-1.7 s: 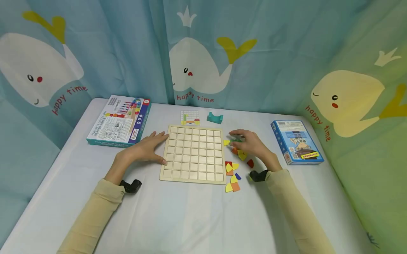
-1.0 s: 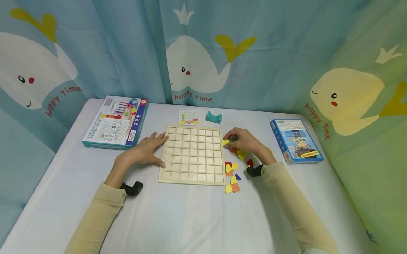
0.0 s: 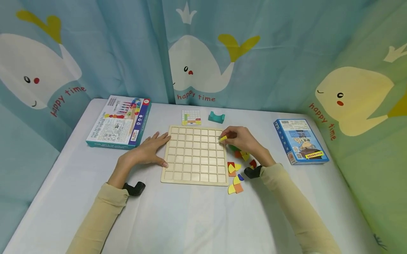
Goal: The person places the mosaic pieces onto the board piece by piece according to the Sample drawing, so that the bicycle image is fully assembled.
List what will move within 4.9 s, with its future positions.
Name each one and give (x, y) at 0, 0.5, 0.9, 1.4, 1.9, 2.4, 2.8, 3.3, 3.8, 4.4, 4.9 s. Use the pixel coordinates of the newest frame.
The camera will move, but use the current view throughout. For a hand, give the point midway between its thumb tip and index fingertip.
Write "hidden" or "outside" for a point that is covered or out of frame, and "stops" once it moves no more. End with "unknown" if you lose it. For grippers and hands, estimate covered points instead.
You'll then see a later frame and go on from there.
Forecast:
yellow quarter-circle mosaic piece: (223, 139) (212, 138) (204, 140) (194, 142) (188, 143) stops
right hand: (229, 140) (220, 138) (213, 138) (202, 140) (196, 142) (195, 144) (195, 144) (201, 142) (218, 143) (237, 144) (243, 145)

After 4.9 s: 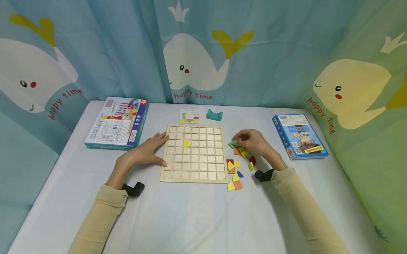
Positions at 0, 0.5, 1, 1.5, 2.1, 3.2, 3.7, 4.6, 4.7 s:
green square mosaic piece: (236, 144) (237, 143) (237, 143) (227, 142) (209, 140) (188, 140) (181, 141) stops
right hand: (242, 142) (245, 143) (244, 142) (236, 138) (218, 135) (200, 137) (192, 139) (188, 142) (188, 143)

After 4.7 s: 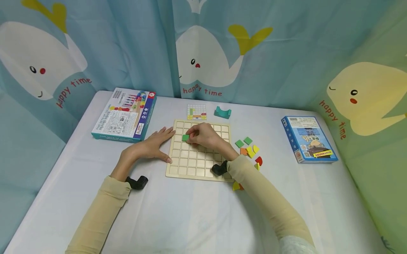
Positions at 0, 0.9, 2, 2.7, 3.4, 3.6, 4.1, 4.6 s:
green square mosaic piece: (239, 143) (239, 143) hidden (238, 143) (239, 144) (238, 144) (232, 142) (220, 141)
right hand: (194, 139) (203, 138) (238, 143) (246, 142) (248, 144) (247, 143) (241, 139) (229, 137)

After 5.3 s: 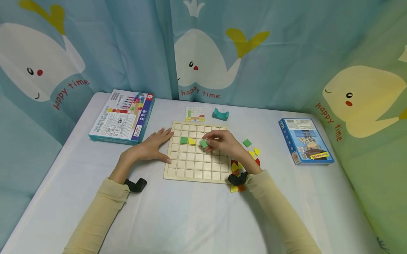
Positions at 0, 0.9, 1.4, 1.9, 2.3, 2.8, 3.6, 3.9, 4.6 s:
green square mosaic piece: (204, 144) (188, 146) (184, 147) stops
right hand: (213, 140) (199, 143) (194, 146) (192, 147) (192, 148) (197, 145) (214, 138) (220, 136) (238, 131)

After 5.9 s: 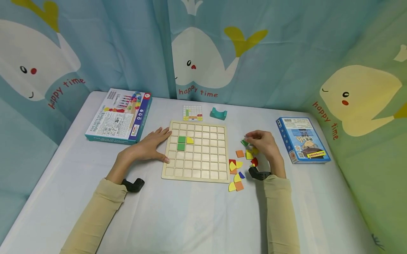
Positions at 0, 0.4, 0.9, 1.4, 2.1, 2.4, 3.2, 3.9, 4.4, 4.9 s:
green square mosaic piece: (245, 143) (245, 141) (245, 141) (242, 141) (231, 138) (225, 138) (209, 139) (197, 143) (189, 147) (181, 152)
right hand: (254, 138) (254, 141) (254, 141) (251, 140) (241, 135) (235, 134) (219, 136) (209, 142) (200, 146) (192, 153)

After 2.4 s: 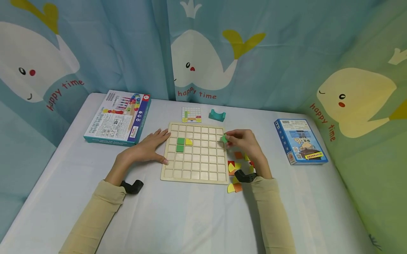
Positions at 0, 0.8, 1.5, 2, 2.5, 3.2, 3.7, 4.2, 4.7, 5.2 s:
green square mosaic piece: (224, 140) (208, 140) (196, 145) (188, 149) (180, 154) stops
right hand: (234, 136) (218, 138) (208, 144) (199, 147) (191, 154) (187, 156) (188, 156) (188, 156) (189, 156) (199, 155)

